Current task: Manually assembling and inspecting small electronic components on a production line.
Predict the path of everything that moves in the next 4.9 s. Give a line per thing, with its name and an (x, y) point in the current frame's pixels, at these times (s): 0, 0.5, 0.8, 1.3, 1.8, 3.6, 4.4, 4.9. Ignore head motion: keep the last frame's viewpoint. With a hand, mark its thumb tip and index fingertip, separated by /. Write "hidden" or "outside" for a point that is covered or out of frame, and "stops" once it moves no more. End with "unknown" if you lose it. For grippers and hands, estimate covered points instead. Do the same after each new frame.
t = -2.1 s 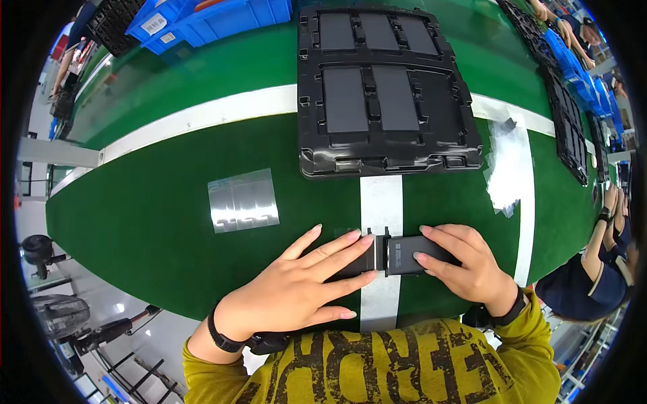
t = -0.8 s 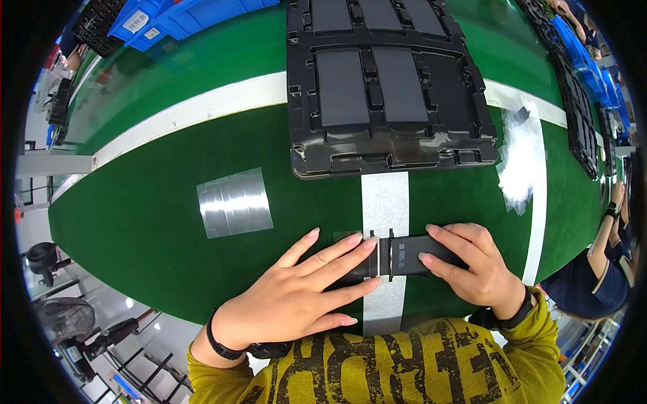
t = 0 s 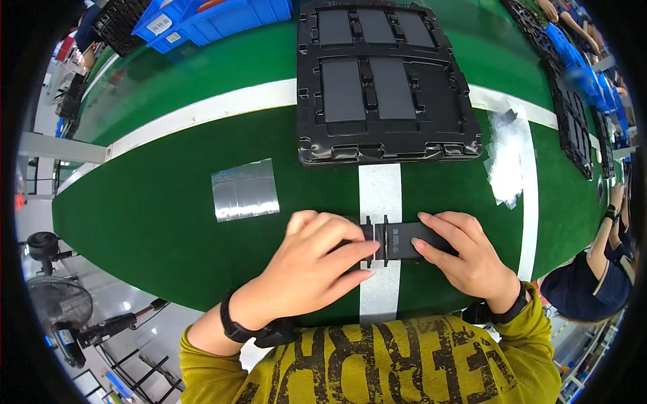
flat black battery: (420, 240) (421, 233) (454, 224) (414, 205) (393, 204) (410, 255) (406, 289) (403, 268)
clear sheet with black adhesive strips: (359, 242) (362, 230) (367, 249) (367, 267) stops
left hand: (364, 280)/(371, 250) (359, 238)/(355, 239) (374, 253)/(365, 244) (407, 215)/(396, 191) (396, 196)/(415, 185) (419, 280)/(426, 253) (401, 322)/(404, 298) (406, 303)/(417, 272)
right hand: (439, 259)/(421, 241) (433, 252)/(419, 236) (468, 249)/(459, 224) (462, 226)/(406, 210) (400, 240)/(414, 235) (458, 265)/(460, 273) (441, 311)/(453, 311) (435, 248)/(452, 249)

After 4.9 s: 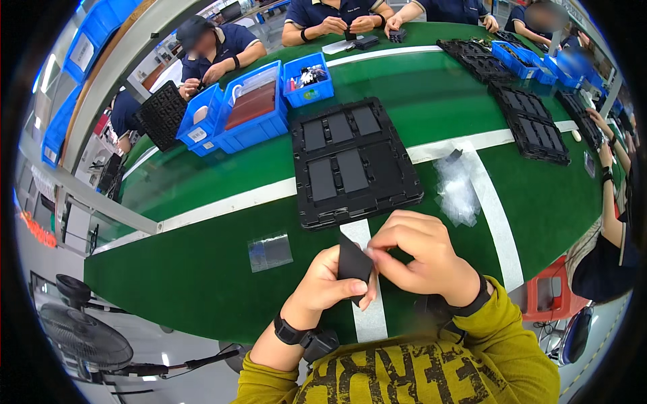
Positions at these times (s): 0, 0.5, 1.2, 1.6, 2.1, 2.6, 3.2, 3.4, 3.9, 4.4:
flat black battery: (354, 265) (329, 254) (350, 246) (335, 257) (340, 258) (357, 239) (366, 241) (368, 235) (343, 238) (344, 251)
left hand: (360, 287)/(369, 270) (336, 255)/(343, 247) (348, 256)/(347, 246) (322, 257)/(335, 222) (325, 294)/(356, 213) (355, 249)/(364, 208) (362, 252)/(372, 209) (361, 250)/(367, 205) (347, 244)/(356, 201) (333, 249)/(341, 210)
right hand: (374, 252)/(383, 248) (352, 270)/(367, 260) (364, 230)/(342, 262) (354, 269)/(355, 268) (358, 267)/(356, 265) (381, 232)/(383, 220) (384, 229)/(392, 231) (384, 226)/(387, 227) (356, 252)/(365, 252) (359, 253)/(367, 261)

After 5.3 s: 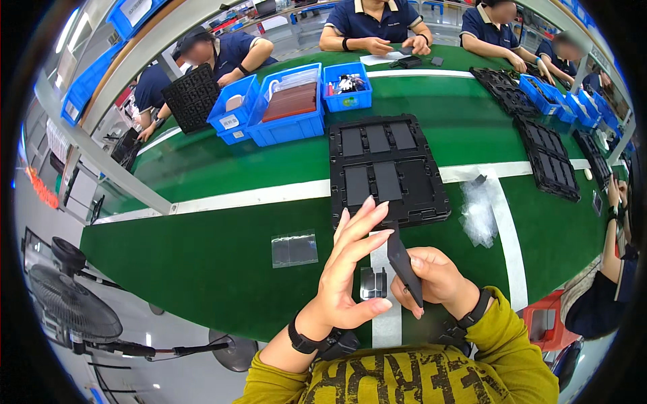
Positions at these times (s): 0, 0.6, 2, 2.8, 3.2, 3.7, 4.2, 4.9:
flat black battery: (403, 265) (377, 273) (390, 257) (393, 258) (378, 274) (386, 277) (384, 262) (383, 286)
left hand: (392, 304)/(390, 234) (355, 243)/(392, 245) (362, 233)/(372, 229) (375, 252)/(376, 224) (368, 248)/(380, 252) (378, 271)/(385, 260) (390, 264)/(394, 221) (390, 272)/(402, 243)
right hand: (415, 255)/(390, 278) (391, 274)/(389, 273) (401, 260)/(395, 269) (402, 262)/(395, 274) (387, 279)/(394, 280) (391, 282)/(399, 276) (397, 270)/(386, 273) (430, 262)/(415, 240)

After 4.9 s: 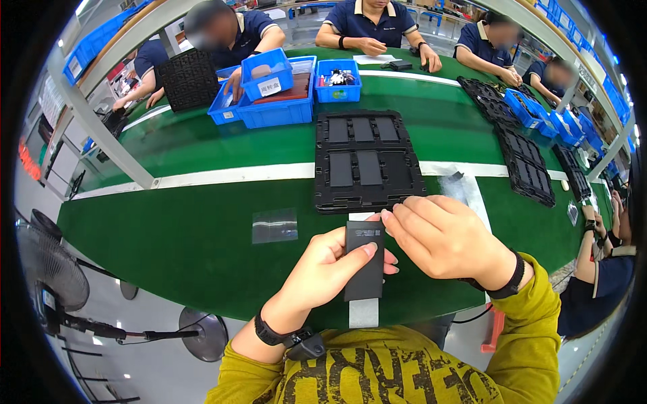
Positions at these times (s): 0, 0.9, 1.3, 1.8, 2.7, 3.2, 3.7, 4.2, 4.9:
flat black battery: (364, 260) (367, 266) (366, 270) (367, 266) (360, 247) (372, 243) (372, 232) (369, 233) (381, 250)
left hand: (371, 245)/(382, 220) (376, 252)/(387, 230) (372, 255)/(385, 246) (378, 253)/(387, 244) (339, 208)/(378, 217) (365, 223)/(379, 223) (347, 196)/(357, 208) (355, 220)/(359, 211) (353, 252)/(363, 177)
right hand: (410, 237)/(396, 213) (400, 239)/(396, 228) (393, 239)/(390, 225) (399, 254)/(393, 237) (374, 242)/(365, 247) (380, 243)/(381, 245) (384, 233)/(374, 243) (381, 237)/(373, 246) (388, 236)/(372, 265)

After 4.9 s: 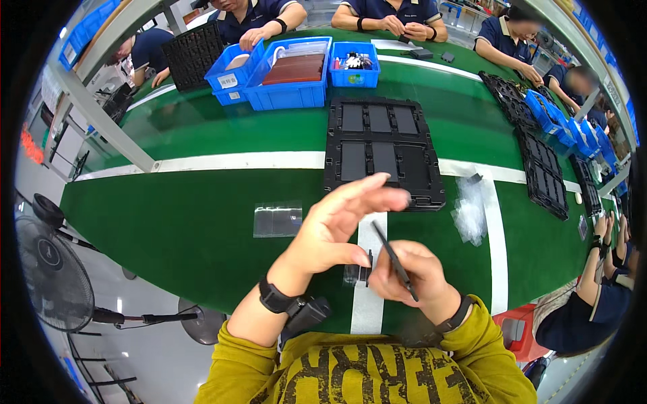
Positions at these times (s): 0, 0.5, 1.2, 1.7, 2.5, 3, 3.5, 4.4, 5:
flat black battery: (395, 262) (368, 223) (419, 156) (414, 158) stops
flat black battery: (352, 117) (352, 117) (352, 117) (352, 117) (352, 117) (352, 117) (352, 117) (354, 100) (395, 224)
clear sheet with black adhesive strips: (357, 270) (357, 270) (358, 266) (359, 250) (359, 248) (364, 249) (362, 260) (365, 261) (356, 262)
clear backing film strip: hidden hidden hidden hidden (371, 234) (459, 226) hidden hidden hidden
left hand: (365, 263)/(380, 175) (365, 211)/(358, 167) (360, 289)/(371, 243) (362, 272)/(368, 231) (351, 246)/(346, 206) (354, 249)/(348, 213) (360, 260)/(355, 221) (366, 255)/(360, 223) (389, 216)/(391, 174)
right hand: (402, 243)/(383, 273) (374, 247)/(370, 233) (419, 164)/(426, 162) (417, 168)/(425, 165) (378, 243)/(387, 234) (455, 215)/(460, 215) (407, 136)/(413, 130) (367, 102)/(361, 97) (401, 242)/(424, 208)

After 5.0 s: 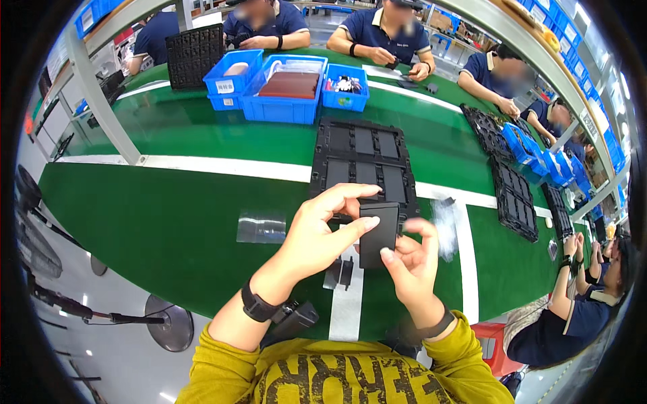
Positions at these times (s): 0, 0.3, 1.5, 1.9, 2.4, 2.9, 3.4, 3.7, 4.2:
flat black battery: (378, 235) (372, 251) (373, 259) (375, 262) (375, 259) (366, 260) (377, 250) (373, 249) (369, 250)
left hand: (372, 229)/(376, 191) (364, 221)/(371, 225) (362, 236)/(380, 224) (366, 261)/(386, 227) (368, 260)/(387, 227) (365, 242)/(367, 244) (353, 213)/(390, 226) (351, 212)/(391, 222) (348, 212)/(381, 224)
right hand: (381, 254)/(403, 224) (378, 255)/(396, 215) (379, 262)/(395, 221) (382, 263)/(396, 224) (382, 264)/(397, 225) (375, 266)/(383, 231) (383, 255)/(399, 219) (380, 258)/(393, 219) (377, 252)/(391, 216)

